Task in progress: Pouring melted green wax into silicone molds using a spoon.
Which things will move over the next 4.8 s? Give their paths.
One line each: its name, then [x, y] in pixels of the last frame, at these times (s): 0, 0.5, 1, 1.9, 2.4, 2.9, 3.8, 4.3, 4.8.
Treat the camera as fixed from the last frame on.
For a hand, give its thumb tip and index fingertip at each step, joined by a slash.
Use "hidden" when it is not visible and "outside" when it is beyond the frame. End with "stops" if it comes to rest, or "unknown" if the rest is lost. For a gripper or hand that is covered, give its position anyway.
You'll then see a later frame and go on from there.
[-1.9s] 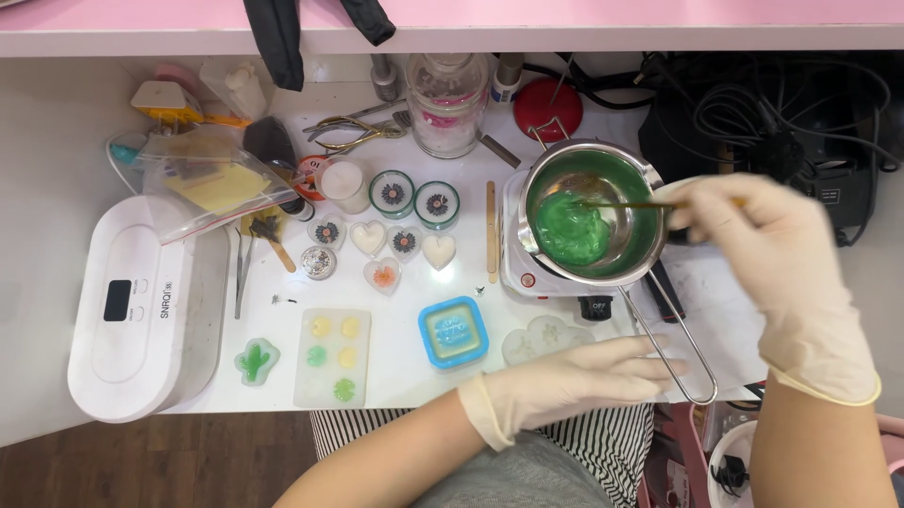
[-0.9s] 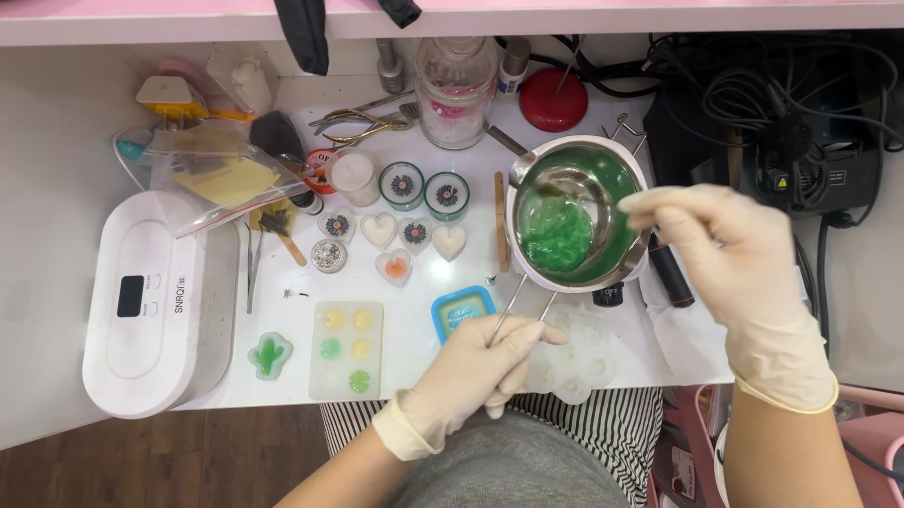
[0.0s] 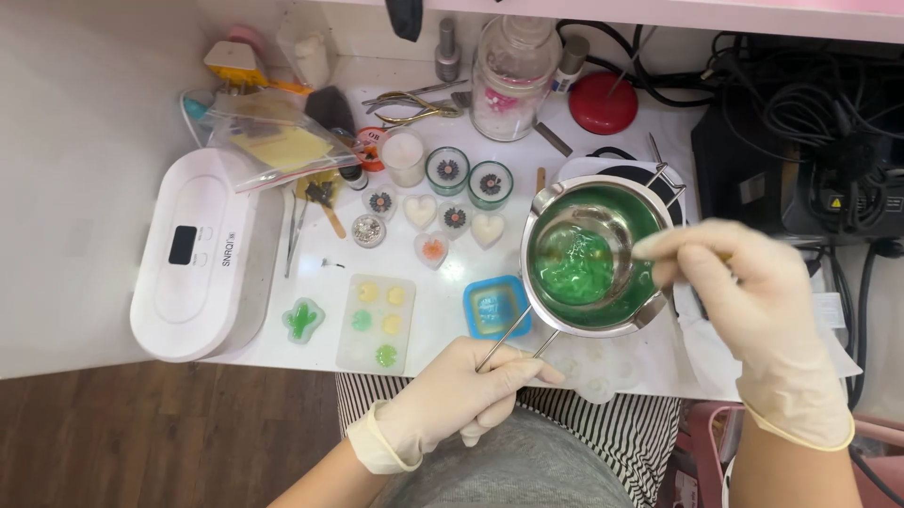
steel melting pot with wire handle: [595, 257] [531, 255] [485, 237] [475, 249] [473, 252] [440, 229] [450, 239] [471, 246] [437, 227]
long gold spoon: [643, 254] [608, 235] [562, 265] [550, 264] [546, 284] [580, 315] [579, 294] [541, 289] [574, 325]
left hand: [531, 363]/[555, 388] [477, 364]/[499, 378] [444, 348]/[465, 355] [430, 356]/[433, 351] [428, 359]/[436, 354] [408, 345]/[417, 342] [415, 351]/[426, 346] [429, 357]/[432, 349] [408, 342]/[416, 336]
right hand: [705, 231]/[680, 238] [643, 235]/[630, 232] [587, 266]/[572, 254] [594, 273]/[579, 265] [600, 282]/[581, 282] [634, 316]/[616, 315] [640, 302]/[620, 299] [593, 290]/[573, 289] [626, 326]/[604, 324]

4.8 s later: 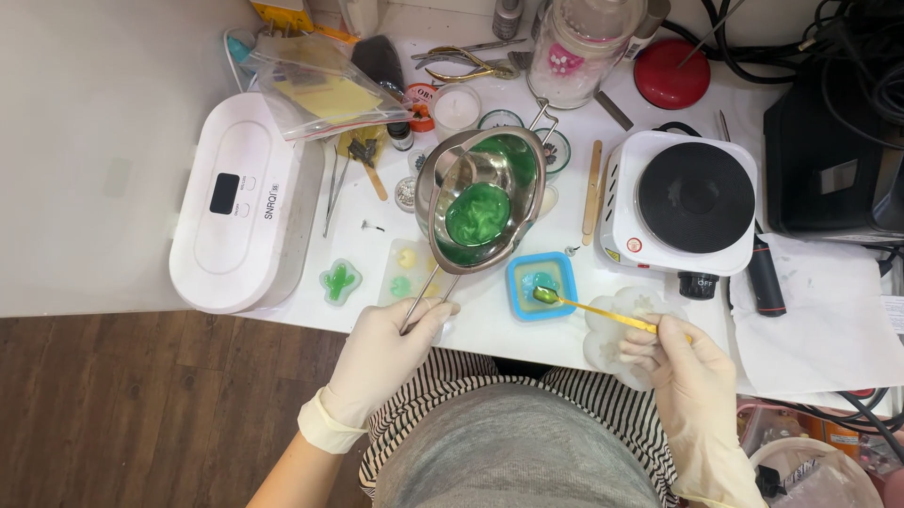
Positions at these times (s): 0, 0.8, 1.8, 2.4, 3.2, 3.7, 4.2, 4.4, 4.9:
steel melting pot with wire handle: [482, 199] [492, 206] [495, 208] [468, 184] [490, 202] [512, 217] [488, 209] stops
long gold spoon: [612, 315] [597, 307] [603, 284] [598, 291] [645, 283] [574, 266] [620, 306] [608, 311] [606, 312]
left hand: [446, 316]/[452, 310] [455, 323]/[463, 319] [461, 325]/[467, 322] [443, 311]/[453, 312] [457, 317]/[466, 320] [468, 334]/[471, 328] [455, 325]/[455, 325] stops
right hand: [669, 321]/[644, 316] [649, 323]/[632, 314] [664, 292]/[642, 288] [651, 294]/[627, 295] [702, 289]/[678, 286] [635, 264]/[611, 264] [683, 304]/[661, 303] [665, 306]/[643, 306] [655, 311]/[636, 309]

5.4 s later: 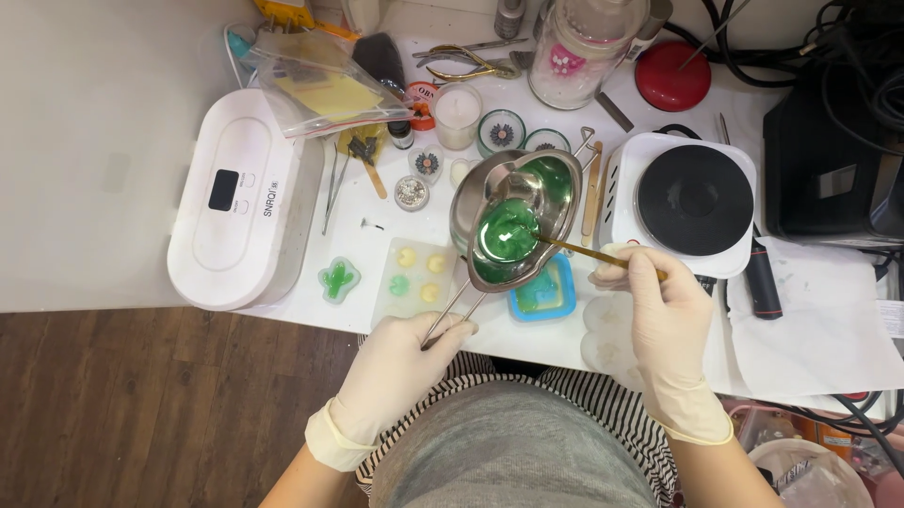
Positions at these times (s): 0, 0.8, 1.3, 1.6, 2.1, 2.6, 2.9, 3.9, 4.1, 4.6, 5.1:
steel melting pot with wire handle: [516, 219] [500, 203] [506, 206] [519, 214] [517, 214] [491, 197] [484, 198] [518, 212] [528, 218] [508, 206] [489, 193]
long gold spoon: [588, 253] [621, 304] [628, 310] [620, 265] [583, 270] [613, 301] [608, 293] [618, 280] [598, 264] [611, 288] [614, 293]
left hand: [465, 334]/[464, 329] [453, 316]/[446, 312] [455, 317]/[452, 311] [466, 323]/[457, 323] [466, 325]/[459, 324] [446, 314]/[444, 308] [445, 316]/[442, 312] [467, 323]/[464, 319] [474, 332]/[468, 329] [466, 320]/[463, 317] [456, 312]/[457, 315]
right hand: [639, 258]/[620, 254] [679, 302]/[657, 302] [686, 316]/[670, 310] [694, 273]/[667, 268] [643, 275]/[619, 272] [671, 308]/[645, 305] [661, 297]/[635, 297] [698, 296]/[670, 290] [644, 284]/[628, 273] [667, 296]/[645, 292] [664, 295]/[644, 293]

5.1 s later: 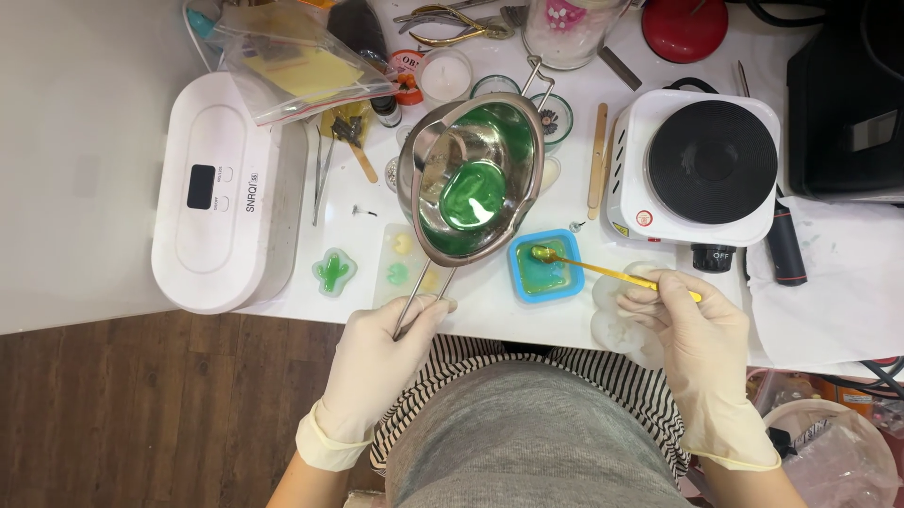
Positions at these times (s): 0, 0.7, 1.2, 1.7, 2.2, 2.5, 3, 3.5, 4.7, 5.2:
steel melting pot with wire handle: [472, 179] [481, 180] [511, 201] [497, 197] [490, 189] [494, 191] [520, 200] [487, 184] [505, 194] [480, 182]
long gold spoon: [616, 275] [628, 272] [592, 246] [613, 266] [635, 291] [652, 283] [601, 238] [617, 262] [587, 229] [604, 253]
left hand: [443, 310]/[446, 312] [448, 314]/[452, 310] [465, 328]/[460, 325] [458, 322]/[451, 317] [451, 316]/[452, 309] [455, 318]/[455, 310] [469, 326]/[459, 319] [452, 312]/[449, 306] [461, 325]/[465, 324] [449, 312]/[451, 307]
right hand: [670, 276]/[649, 274] [692, 272]/[666, 276] [646, 256]/[624, 248] [678, 264]/[655, 266] [696, 295]/[675, 292] [713, 284]/[689, 285] [651, 240]/[629, 233] [684, 259]/[660, 258] [636, 228]/[613, 224] [674, 249]/[645, 247]

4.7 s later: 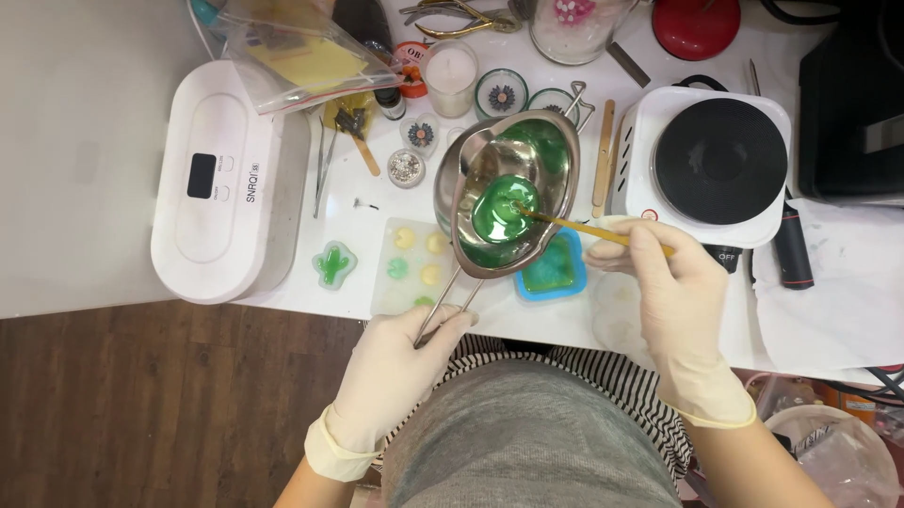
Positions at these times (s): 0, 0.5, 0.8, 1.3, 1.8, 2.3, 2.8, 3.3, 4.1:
steel melting pot with wire handle: [508, 193] [483, 180] [475, 170] [482, 173] [514, 195] [509, 199] [482, 175] [493, 181] [528, 202]
long gold spoon: [590, 230] [608, 255] [624, 277] [630, 267] [600, 249] [609, 264] [628, 292] [656, 284] [600, 244]
left hand: [462, 325]/[466, 324] [450, 311]/[453, 306] [442, 308]/[447, 303] [446, 310]/[452, 306] [467, 322]/[465, 316] [468, 323]/[472, 326] [450, 312]/[458, 312] [455, 315]/[468, 316] [475, 325]/[468, 320]
right hand: [641, 229]/[617, 225] [678, 251]/[648, 249] [687, 274]/[661, 273] [700, 257]/[669, 267] [662, 261]/[639, 253] [679, 268]/[654, 267] [692, 299]/[667, 296] [713, 289]/[685, 283] [664, 247]/[644, 244]

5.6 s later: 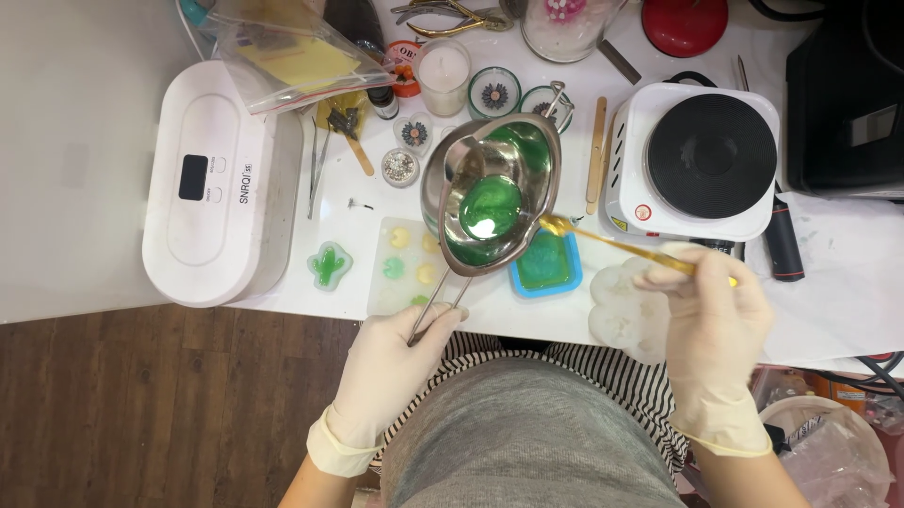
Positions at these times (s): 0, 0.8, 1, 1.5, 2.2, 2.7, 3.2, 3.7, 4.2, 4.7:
steel melting pot with wire handle: [493, 193] [500, 202] [484, 186] [475, 180] [526, 202] [495, 192] [471, 181] [479, 184] [510, 197] [580, 225]
long gold spoon: [638, 253] [599, 255] [621, 275] [607, 293] [606, 238] [613, 263] [603, 303] [588, 314] [672, 303] [824, 289]
left hand: [454, 320]/[461, 317] [458, 322]/[456, 317] [448, 313]/[452, 312] [440, 308]/[448, 310] [470, 329]/[462, 320] [455, 316]/[451, 311] [439, 307]/[444, 311] [443, 312]/[452, 314] [461, 324]/[475, 326] [504, 335]/[511, 337]
right hand: [713, 257]/[682, 256] [665, 255]/[640, 254] [687, 274]/[662, 273] [668, 318]/[651, 304] [659, 256]/[637, 241] [683, 274]/[658, 268] [658, 340]/[647, 322] [621, 362]/[617, 340] [735, 323]/[706, 314] outside/[887, 322]

